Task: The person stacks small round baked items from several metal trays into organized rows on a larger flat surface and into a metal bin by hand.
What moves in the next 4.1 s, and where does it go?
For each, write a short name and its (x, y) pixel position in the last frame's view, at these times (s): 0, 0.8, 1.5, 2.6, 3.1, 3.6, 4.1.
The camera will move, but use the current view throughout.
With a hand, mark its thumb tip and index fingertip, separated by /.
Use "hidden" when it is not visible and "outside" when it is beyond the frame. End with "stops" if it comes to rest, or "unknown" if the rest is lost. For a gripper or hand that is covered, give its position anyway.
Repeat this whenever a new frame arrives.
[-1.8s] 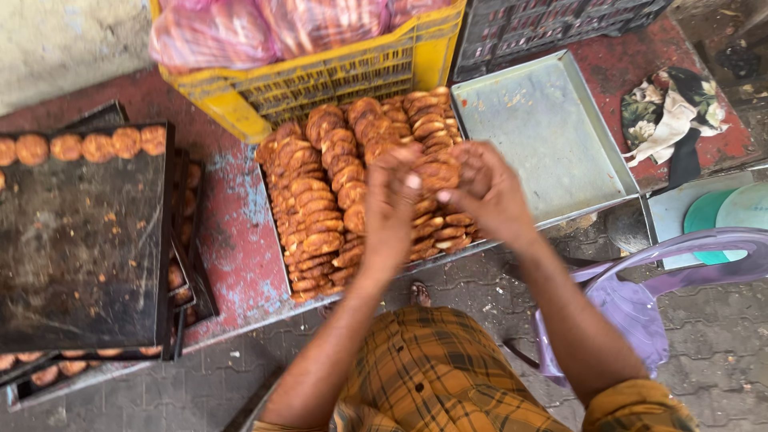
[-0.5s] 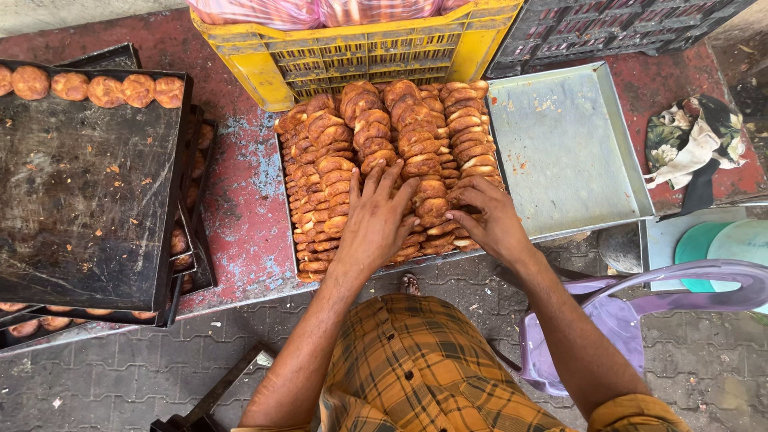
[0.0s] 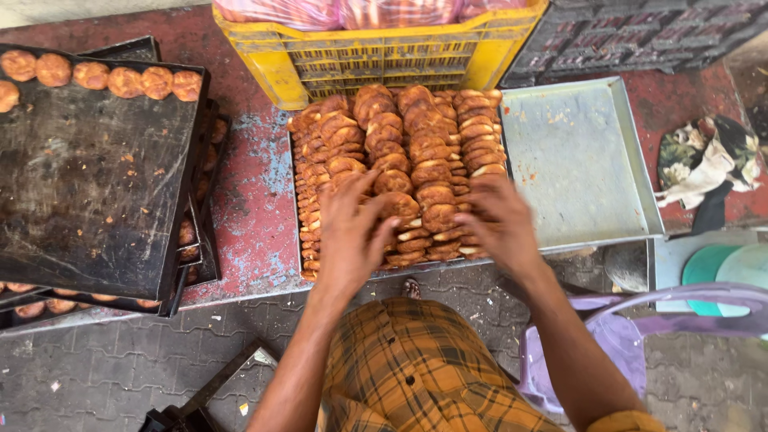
stack of round golden biscuits: hidden hidden (228, 127) (151, 130) (137, 177) (148, 179) (138, 177)
left hand: (396, 222)/(390, 198) (99, 254)/(80, 240) (62, 196)/(29, 181) (116, 107)/(92, 88) (128, 171)/(120, 147) (133, 160)/(145, 153) (116, 154)/(142, 151)
right hand: (454, 217)/(461, 200) (222, 198)/(223, 174) (229, 150)/(246, 126) (147, 151)/(160, 121) (156, 212)/(143, 168) (165, 213)/(142, 148) (143, 217)/(138, 138)

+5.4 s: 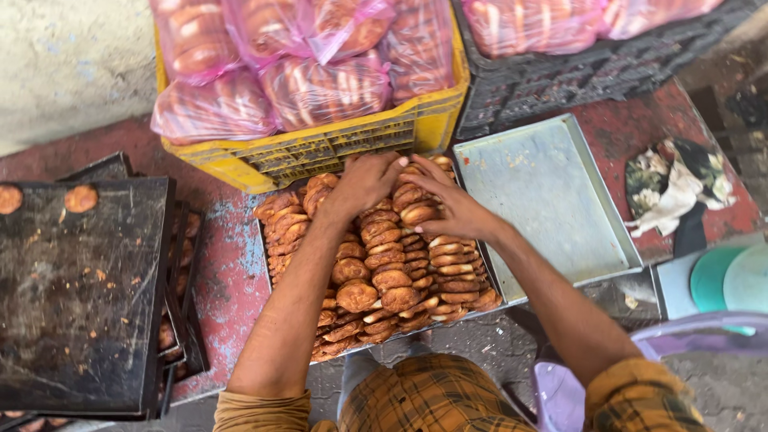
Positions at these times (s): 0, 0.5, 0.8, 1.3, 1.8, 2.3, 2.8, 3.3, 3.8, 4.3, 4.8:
round golden biscuit: (80, 199) (80, 199) (80, 199) (80, 199) (80, 199) (80, 199) (105, 233) (126, 265) (122, 253) (199, 289) (470, 210)
round golden biscuit: (7, 199) (7, 199) (7, 199) (7, 199) (7, 199) (7, 199) (7, 199) (57, 202) (112, 250) (196, 285) (468, 204)
left hand: (401, 161)/(401, 168) (412, 172)/(405, 172) (421, 181)/(411, 166) (429, 171)/(414, 160) (206, 266)/(253, 230) (136, 348)/(128, 336) (98, 345)/(90, 326) (77, 205)/(44, 189) (112, 247)/(123, 234) (189, 274)/(210, 266) (392, 227)/(393, 198)
right hand: (418, 233)/(402, 176) (430, 230)/(421, 194) (422, 234)/(423, 192) (411, 237)/(430, 182) (480, 214)/(489, 195) (186, 315)/(178, 303) (127, 240)/(119, 230) (153, 274)/(138, 248) (128, 267)/(124, 237) (214, 295)/(200, 251) (469, 224)/(473, 190)

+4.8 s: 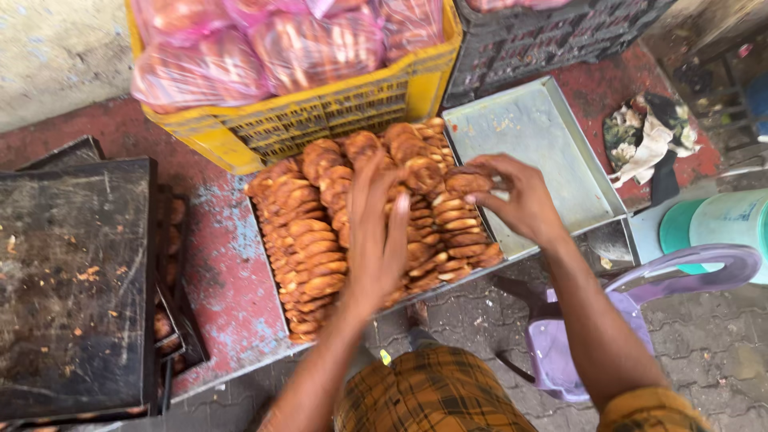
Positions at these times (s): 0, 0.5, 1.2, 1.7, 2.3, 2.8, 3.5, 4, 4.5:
dark metal baking tray: (36, 288) (36, 288) (36, 288) (51, 315) (46, 327) outside outside outside hidden
round golden biscuit: (468, 184) (441, 196) (440, 221) (440, 221) hidden hidden hidden hidden hidden
round golden biscuit: (467, 178) (439, 189) (437, 211) (437, 211) hidden hidden hidden hidden hidden
left hand: (401, 201)/(399, 173) (431, 210)/(431, 171) (387, 276)/(374, 244) (148, 405)/(137, 415) (127, 425)/(126, 428) outside outside outside (176, 360)/(139, 346)
right hand: (467, 198)/(468, 166) (439, 211)/(443, 173) (490, 220)/(501, 203) (235, 300)/(237, 301) (187, 261)/(198, 256) outside outside (189, 335)/(173, 326) (225, 327)/(210, 315)

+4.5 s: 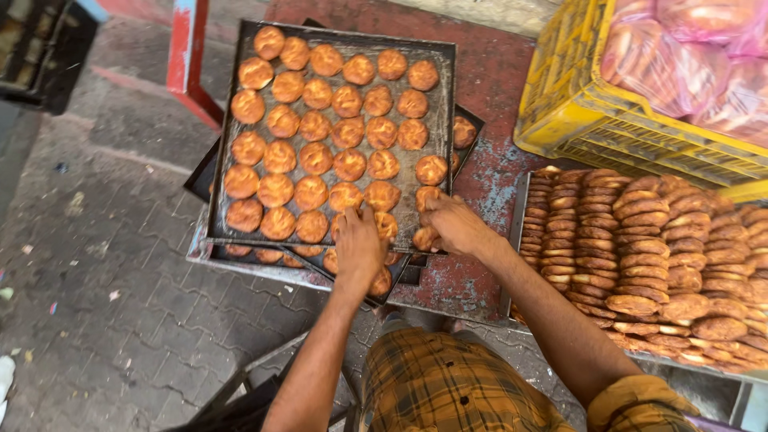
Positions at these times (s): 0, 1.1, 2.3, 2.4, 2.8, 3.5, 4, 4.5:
stack of round golden biscuits: (426, 238) (422, 196) (415, 218) (409, 221) (393, 196) (468, 199) outside (745, 313)
left hand: (389, 244)/(368, 214) (394, 231)/(386, 203) (396, 201)/(397, 172) (402, 196)/(401, 162) (376, 158)/(394, 163) (459, 159)/(464, 159) outside (734, 276)/(730, 261)
right hand: (438, 244)/(428, 225) (428, 220)/(427, 172) (412, 234)/(410, 206) (407, 238)/(404, 202) (386, 233)/(405, 170) (444, 241)/(477, 168) (746, 335)/outside (730, 353)/(743, 293)

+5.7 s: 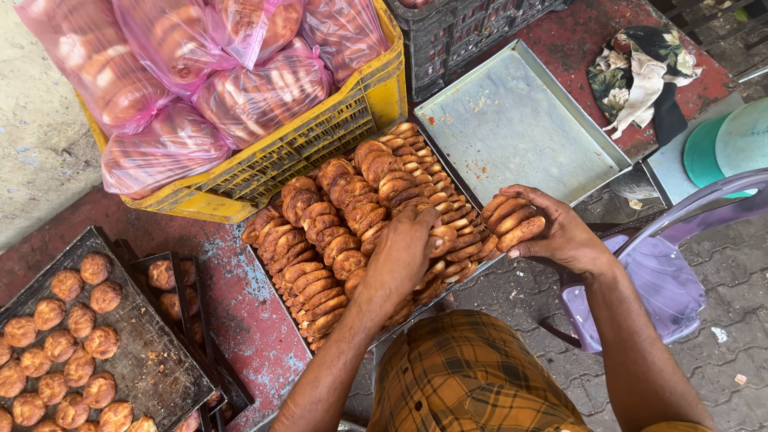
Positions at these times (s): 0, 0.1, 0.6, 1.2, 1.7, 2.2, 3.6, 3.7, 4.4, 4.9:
stack of round golden biscuits: (514, 223) (513, 224) (456, 221) (305, 236) (313, 233) (309, 237) hidden hidden hidden hidden
handful of round biscuits: hidden hidden hidden hidden hidden hidden (170, 398) (158, 402) (126, 431) (147, 421)
left hand: (430, 240)/(433, 223) (428, 238)/(431, 221) (384, 221)/(382, 210) (285, 219)/(292, 199) (293, 211)/(300, 199) (285, 208)/(292, 189) outside outside outside outside
right hand: (507, 259)/(498, 194) (507, 258)/(499, 193) (452, 254)/(437, 191) (321, 255)/(288, 204) (330, 247)/(315, 206) (324, 253)/(313, 203) (169, 407)/(148, 405) (165, 407)/(145, 407) outside outside/(117, 423)

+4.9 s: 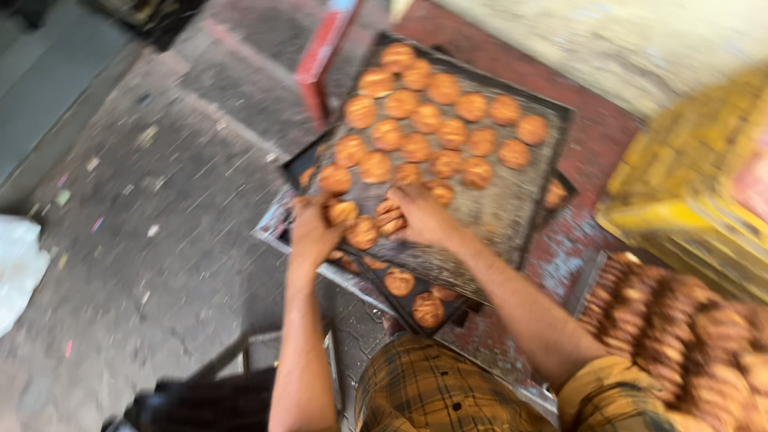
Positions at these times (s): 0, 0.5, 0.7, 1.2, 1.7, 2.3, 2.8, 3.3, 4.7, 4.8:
handful of round biscuits: (391, 217) (618, 318) outside (759, 401) outside outside outside stops
handful of round biscuits: (341, 215) (558, 237) (655, 306) (665, 334) (678, 339) outside outside outside outside outside
left hand: (351, 224)/(335, 195) (555, 247)/(547, 216) (656, 313)/(646, 285) (666, 344)/(654, 313) (682, 355)/(664, 313) outside outside outside (645, 314)/(637, 296) (559, 285)/(553, 269)
right hand: (390, 242)/(387, 194) (597, 333)/(631, 310) outside (744, 428)/outside outside outside outside outside (705, 358)/(705, 346) (613, 309)/(611, 300)

